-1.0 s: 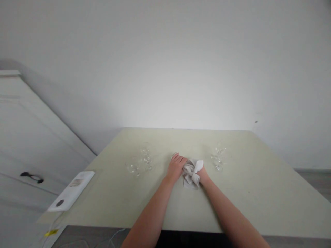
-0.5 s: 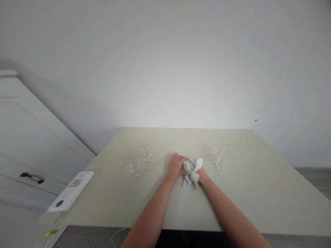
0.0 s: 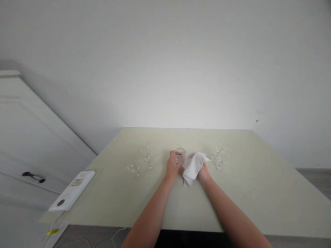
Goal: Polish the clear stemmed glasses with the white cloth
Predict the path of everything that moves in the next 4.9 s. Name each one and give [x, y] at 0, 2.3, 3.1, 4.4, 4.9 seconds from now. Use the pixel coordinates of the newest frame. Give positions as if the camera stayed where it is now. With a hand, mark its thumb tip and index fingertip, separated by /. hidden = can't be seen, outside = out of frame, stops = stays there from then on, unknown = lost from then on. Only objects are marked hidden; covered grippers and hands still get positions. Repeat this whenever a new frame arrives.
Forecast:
white cloth: [194, 167] hidden [188, 166] hidden [186, 169]
clear stemmed glass: [179, 156] [182, 158] [174, 152] hidden [224, 172]
left hand: [181, 157]/[179, 153] [186, 158]/[184, 153] [175, 152]/[173, 146] unknown

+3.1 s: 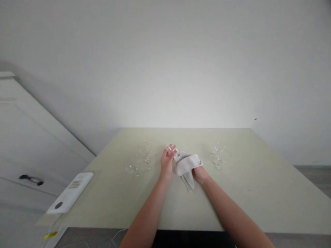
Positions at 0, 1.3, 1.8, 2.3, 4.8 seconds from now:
clear stemmed glass: [173, 152] hidden [223, 171] stops
clear stemmed glass: [145, 163] [145, 163] [145, 163] [145, 163] [177, 164]

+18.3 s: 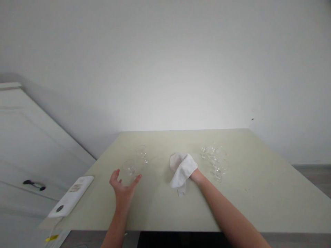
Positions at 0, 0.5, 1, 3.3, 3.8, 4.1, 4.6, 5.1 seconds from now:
clear stemmed glass: [130, 169] [171, 166] [176, 166] [178, 164] [178, 165] [182, 165] [179, 160] [176, 162]
left hand: [140, 175]/[117, 171] [170, 169]/[170, 165] [176, 166]/[178, 162] [178, 167]/[182, 160] [178, 169]/[182, 158] [177, 170]/[181, 159] [177, 166]/[177, 158] [179, 165]/[173, 157]

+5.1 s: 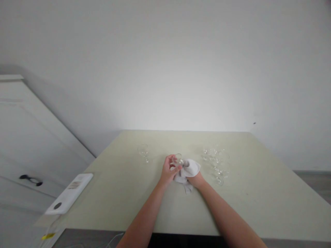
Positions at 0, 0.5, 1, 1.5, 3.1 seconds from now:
white cloth: [189, 171] [185, 179] [185, 181] [186, 181] [188, 179]
clear stemmed glass: [178, 163] [178, 164] [178, 164] [177, 163] [175, 173]
left hand: [181, 166]/[175, 158] [176, 163]/[175, 157] [176, 164]/[176, 157] [179, 165]/[178, 158] [184, 182]/[188, 166]
right hand: [181, 170]/[179, 167] [180, 172]/[179, 174] [181, 171]/[179, 173] [181, 170]/[178, 171] [183, 173]/[182, 175]

